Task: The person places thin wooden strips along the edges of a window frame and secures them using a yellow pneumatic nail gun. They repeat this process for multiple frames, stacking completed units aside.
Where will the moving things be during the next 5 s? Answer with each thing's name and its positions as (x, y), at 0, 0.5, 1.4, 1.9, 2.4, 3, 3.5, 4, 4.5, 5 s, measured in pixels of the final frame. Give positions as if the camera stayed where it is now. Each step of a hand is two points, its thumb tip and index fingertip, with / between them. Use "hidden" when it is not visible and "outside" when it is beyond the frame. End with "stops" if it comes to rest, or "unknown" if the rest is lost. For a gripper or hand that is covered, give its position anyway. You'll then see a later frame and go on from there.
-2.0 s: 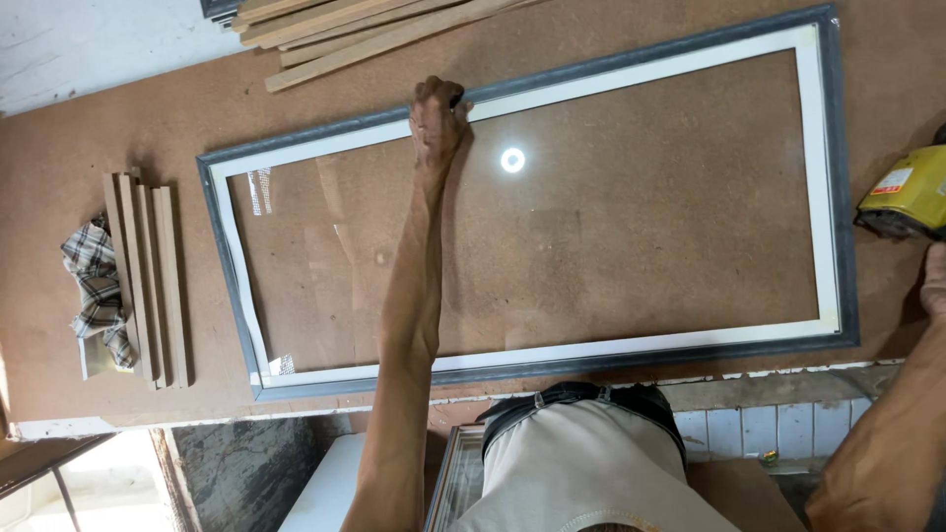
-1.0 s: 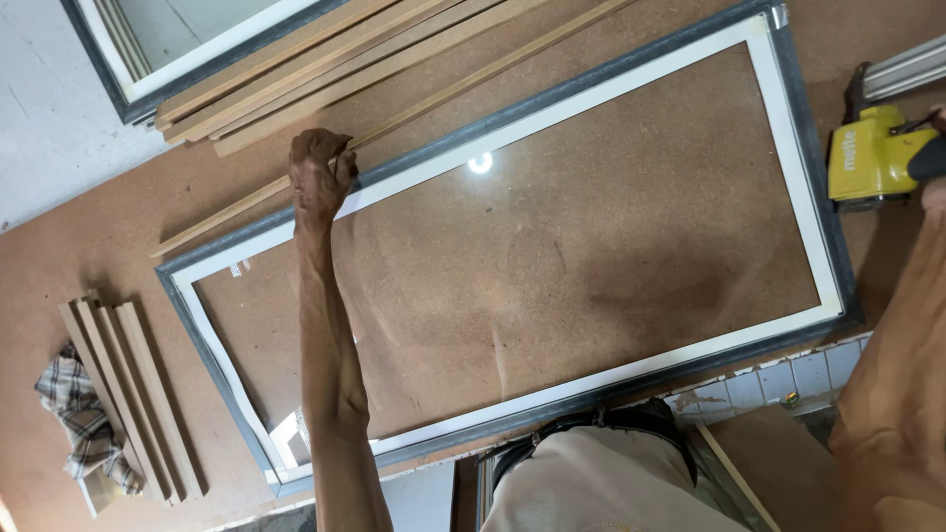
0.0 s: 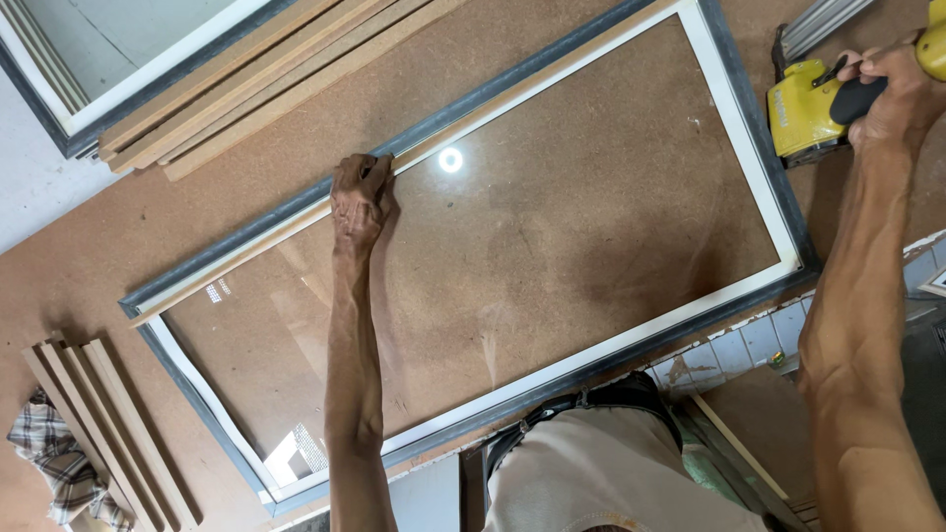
yellow pneumatic nail gun: (843, 92) (844, 93) (716, 86) (720, 87) (627, 131) (588, 139) (503, 195) (417, 223) (412, 237) (323, 276)
long thin wooden strip: (414, 154) (418, 157) (401, 160) (400, 164) (388, 167) (373, 175) (377, 172) (329, 196) (338, 191) (220, 263)
left hand: (389, 170)/(387, 155) (505, 97)/(505, 88) (521, 101)/(522, 86) (524, 104)/(526, 86) (507, 109)/(512, 93) (475, 128)/(476, 117) (416, 155)/(413, 143) (362, 190)/(361, 182) (359, 186)/(358, 177) (265, 244)/(261, 235)
right hand: (874, 53)/(892, 53) (872, 69)/(891, 51) (719, 77)/(735, 73) (734, 76)/(744, 74) (628, 145)/(643, 129) (599, 155)/(604, 142) (504, 202)/(512, 183) (428, 231)/(433, 213) (424, 248)/(427, 232) (335, 279)/(331, 262)

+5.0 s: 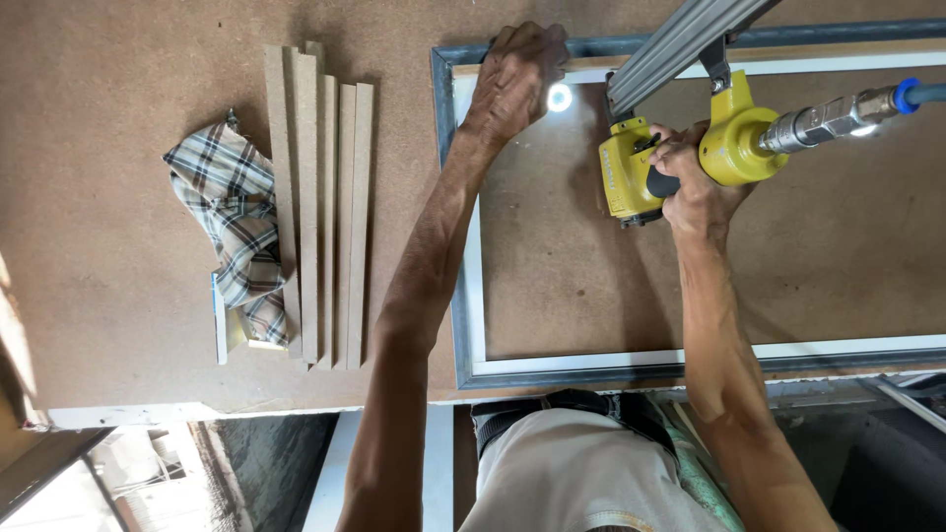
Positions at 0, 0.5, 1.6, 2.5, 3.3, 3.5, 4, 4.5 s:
yellow pneumatic nail gun: (680, 140) (691, 144) (662, 95) (650, 85) (576, 50) (577, 51) (561, 149) (566, 143)
long thin wooden strip: (806, 53) (788, 48) (727, 110) stops
short thin wooden strip: (359, 226) (359, 226) (359, 229) (458, 222) (461, 218) (462, 217) (468, 230) (467, 222)
left hand: (551, 69)/(560, 55) (568, 80)/(583, 60) (363, 217)/(355, 196) (454, 187)/(438, 177) (466, 195)/(465, 189) (468, 196)/(465, 189) (476, 216)/(461, 208) (471, 216)/(465, 205)
right hand: (674, 151)/(700, 129) (687, 170)/(711, 151) (663, 108)/(686, 58) (662, 109)/(669, 106) (593, 68)/(606, 74) (596, 73)/(603, 69) (586, 178)/(603, 179) (595, 168)/(600, 165)

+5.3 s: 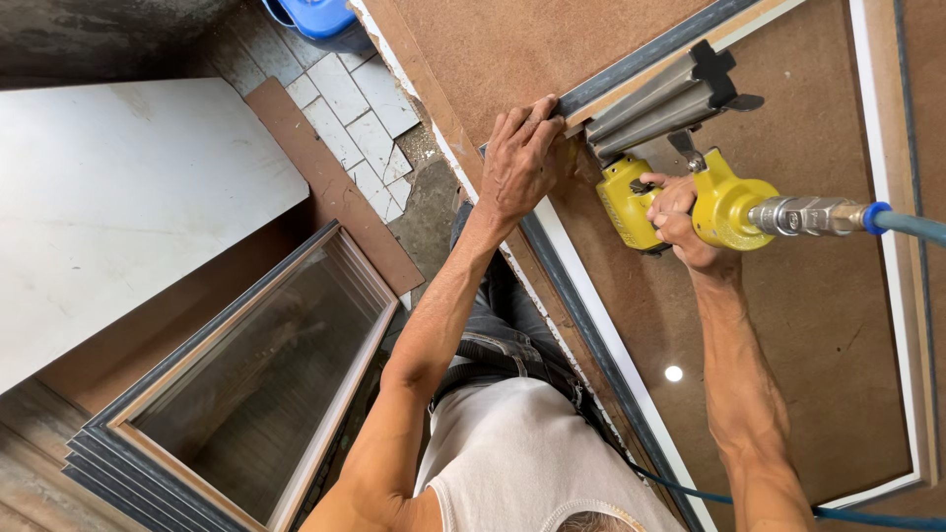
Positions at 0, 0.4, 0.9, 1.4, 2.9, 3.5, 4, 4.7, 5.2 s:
gray window frame with glass: (754, 281) (754, 281) (754, 281) (754, 281) (717, 343) (715, 330) (691, 328) (681, 335) (697, 341)
yellow pneumatic nail gun: (676, 177) (680, 179) (744, 361) outside hidden hidden hidden hidden hidden
long thin wooden strip: (897, 185) (897, 185) (897, 185) (897, 185) (944, 320) (928, 295) (893, 291) (846, 295) (869, 301)
short thin wooden strip: (643, 81) (644, 78) (697, 58) (697, 58) (722, 67) (700, 59) (694, 61) (664, 54) (702, 67)
left hand: (555, 141)/(556, 118) (542, 143)/(554, 119) (553, 149)/(554, 116) (817, 276)/(848, 263) (858, 239)/(862, 226) (864, 241)/(850, 224) (802, 196)/(828, 198) (788, 255)/(784, 204) (813, 208)/(843, 210)
right hand: (664, 213)/(673, 216) (666, 220)/(679, 216) (731, 378)/(745, 375) outside (832, 305)/(847, 300) (829, 285)/(840, 286) (828, 367)/(869, 350) (801, 353)/(817, 360) (812, 396)/(865, 373)

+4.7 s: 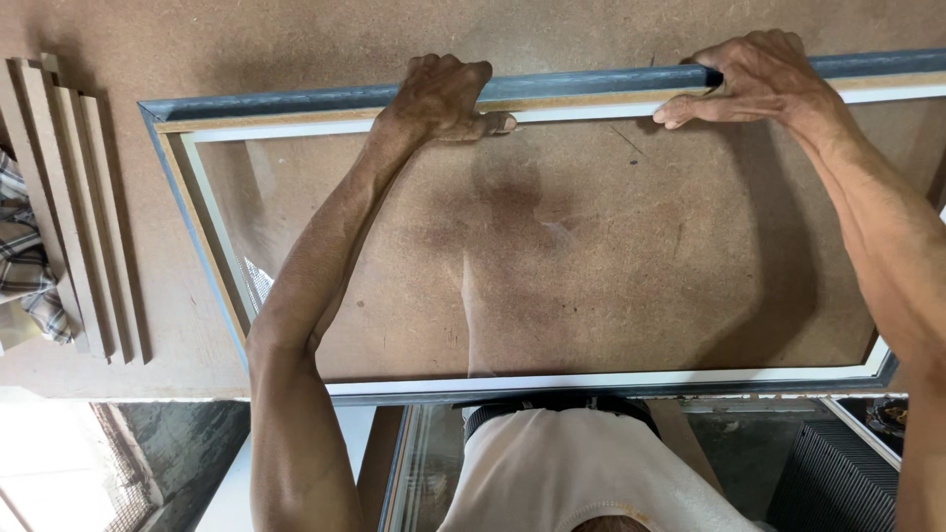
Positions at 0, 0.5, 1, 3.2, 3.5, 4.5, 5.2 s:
gray window frame with glass: (569, 244) (573, 242) (588, 235) (612, 231) (614, 217) stops
long thin wooden strip: (576, 102) (582, 91) (606, 93) (574, 364) (600, 375) stops
short thin wooden strip: (211, 259) (225, 244) (227, 239) hidden outside stops
long thin wooden strip: hidden hidden hidden hidden outside outside (634, 25)
left hand: (515, 130)/(474, 101) (460, 105)/(472, 79) (451, 101)/(467, 69) (407, 314)/(405, 306) (561, 84)/(557, 55) outside (576, 20)/(580, 9)
right hand: (669, 135)/(712, 105) (749, 138)/(751, 70) (782, 138)/(801, 89) (670, 77)/(680, 45) outside unknown

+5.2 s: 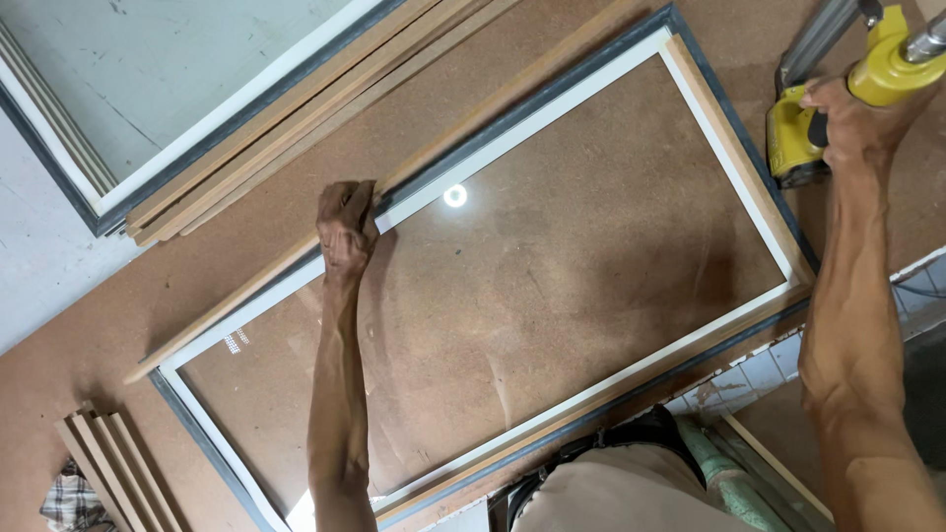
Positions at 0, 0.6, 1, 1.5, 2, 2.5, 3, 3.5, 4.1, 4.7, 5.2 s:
yellow pneumatic nail gun: (835, 103) (835, 109) (834, 112) (834, 111) (702, 113) (705, 117) (615, 169) (590, 179) (563, 217) (483, 248) (487, 249)
long thin wooden strip: (406, 170) (419, 194) (422, 193) (430, 192) (408, 210) (411, 215) (409, 213) (392, 223) (399, 226) (423, 206) (432, 208)
left hand: (373, 189)/(374, 180) (401, 213)/(398, 200) (430, 189)/(426, 179) (536, 121)/(535, 109) (545, 125)/(545, 111) (546, 127)/(549, 112) (510, 151)/(509, 133) (469, 173)/(467, 163) (438, 210)/(439, 188) (424, 210)/(420, 191) (434, 216)/(436, 195)
right hand: (827, 86)/(852, 59) (831, 90)/(846, 71) (831, 88)/(842, 86) (825, 102)/(843, 92) (700, 106)/(718, 96) (713, 115)/(730, 110) (612, 188)/(621, 178) (595, 191)/(599, 182) (565, 232)/(568, 219) (484, 258)/(486, 244) (496, 263)/(497, 247)

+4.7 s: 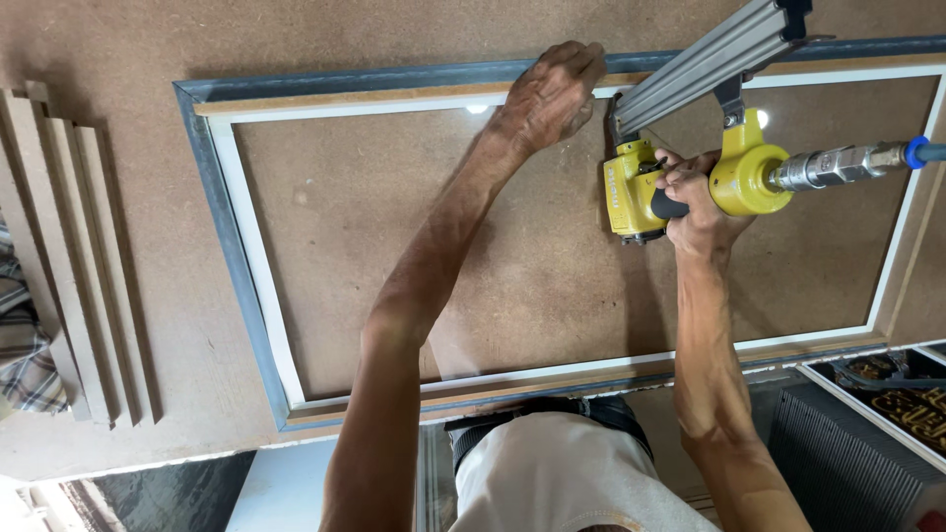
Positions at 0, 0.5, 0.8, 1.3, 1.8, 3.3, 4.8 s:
yellow pneumatic nail gun: (687, 166) (701, 169) (680, 174) (514, 180) (500, 178) (469, 92) (331, 71)
long thin wooden strip: (599, 83) (589, 85) (604, 79) (502, 110) (491, 92) (337, 286) (337, 286)
short thin wooden strip: (121, 278) (121, 278) (121, 278) (121, 278) (121, 278) (102, 278) (257, 250)
left hand: (583, 89)/(599, 63) (580, 100)/(603, 78) (572, 81)/(597, 57) (363, 91)/(380, 78) (396, 107)/(408, 84) (140, 234)/(118, 230) (294, 243)/(265, 217)
right hand: (681, 177)/(701, 164) (699, 189)/(718, 172) (671, 193)/(691, 183) (509, 191)/(524, 178) (500, 191)/(509, 178) (471, 101)/(496, 46) (351, 89)/(356, 91)

